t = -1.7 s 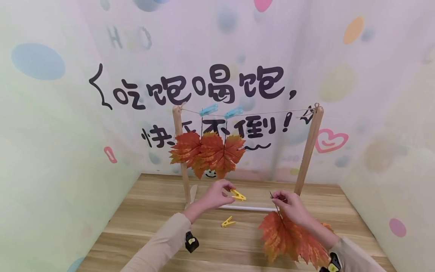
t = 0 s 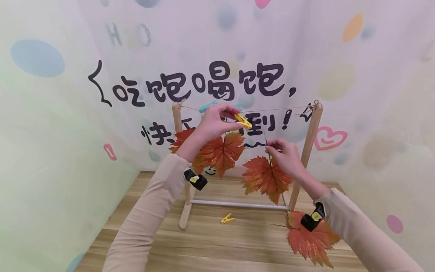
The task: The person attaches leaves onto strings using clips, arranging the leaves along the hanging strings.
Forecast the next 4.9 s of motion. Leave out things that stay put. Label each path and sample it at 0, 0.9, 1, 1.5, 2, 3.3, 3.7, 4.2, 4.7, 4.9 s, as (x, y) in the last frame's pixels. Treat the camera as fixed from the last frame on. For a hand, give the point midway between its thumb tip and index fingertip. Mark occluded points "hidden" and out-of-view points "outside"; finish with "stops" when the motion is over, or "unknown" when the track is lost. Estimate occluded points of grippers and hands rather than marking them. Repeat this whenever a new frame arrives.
yellow clothespin: (243, 121) (245, 102) (246, 102) (247, 102) (249, 104) (251, 106) (252, 107) stops
red-orange maple leaf: (267, 177) (262, 164) (260, 162) (257, 158) (255, 158) (252, 155) (252, 152) (254, 155) stops
left hand: (240, 120) (242, 100) (243, 100) (244, 100) (245, 101) (248, 101) (247, 102) (248, 101) (246, 100) (244, 104)
right hand: (265, 146) (261, 132) (260, 131) (257, 126) (256, 126) (255, 124) (255, 124) (256, 125) (262, 126) (264, 129)

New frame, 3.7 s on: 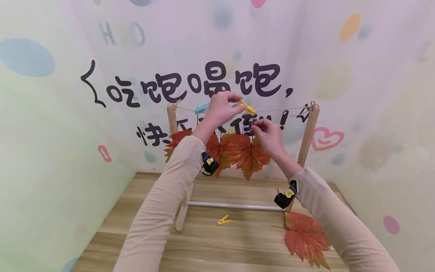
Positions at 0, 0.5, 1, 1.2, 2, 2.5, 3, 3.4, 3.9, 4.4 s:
left hand: (243, 103) (244, 102) (242, 101) (239, 105) (231, 145) (225, 168) (220, 191) (219, 201) (219, 211) (219, 219)
right hand: (251, 125) (252, 126) (258, 127) (261, 130) (270, 163) (277, 185) (279, 207) (277, 218) (276, 225) (273, 228)

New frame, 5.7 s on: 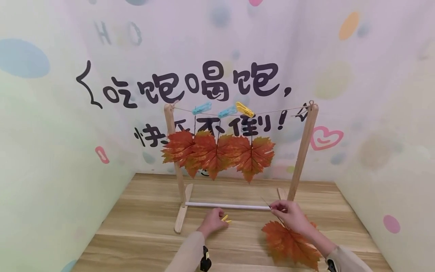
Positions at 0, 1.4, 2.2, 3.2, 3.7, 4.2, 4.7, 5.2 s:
yellow clothespin: (226, 219) (230, 210) (250, 164) (265, 121) (273, 109) (275, 104) stops
red-orange maple leaf: (291, 243) (286, 234) (290, 221) (288, 198) (288, 183) (288, 172) (283, 162) (282, 158)
left hand: (225, 220) (232, 211) (246, 165) (259, 120) (266, 109) (269, 102) stops
right hand: (269, 209) (271, 200) (277, 188) (280, 166) (284, 150) (285, 138) (283, 127) (282, 123)

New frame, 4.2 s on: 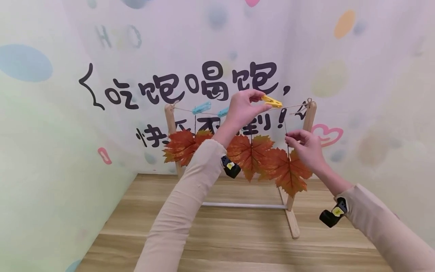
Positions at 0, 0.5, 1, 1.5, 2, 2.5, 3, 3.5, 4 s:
red-orange maple leaf: (287, 170) (282, 160) (281, 156) (280, 156) (280, 156) (280, 155) (280, 154) (283, 159) (282, 158)
left hand: (267, 101) (265, 100) (268, 100) (268, 101) (269, 103) (269, 103) (271, 104) (269, 100) (256, 117)
right hand: (284, 137) (282, 126) (281, 121) (280, 121) (279, 122) (279, 121) (279, 122) (280, 121) (286, 127)

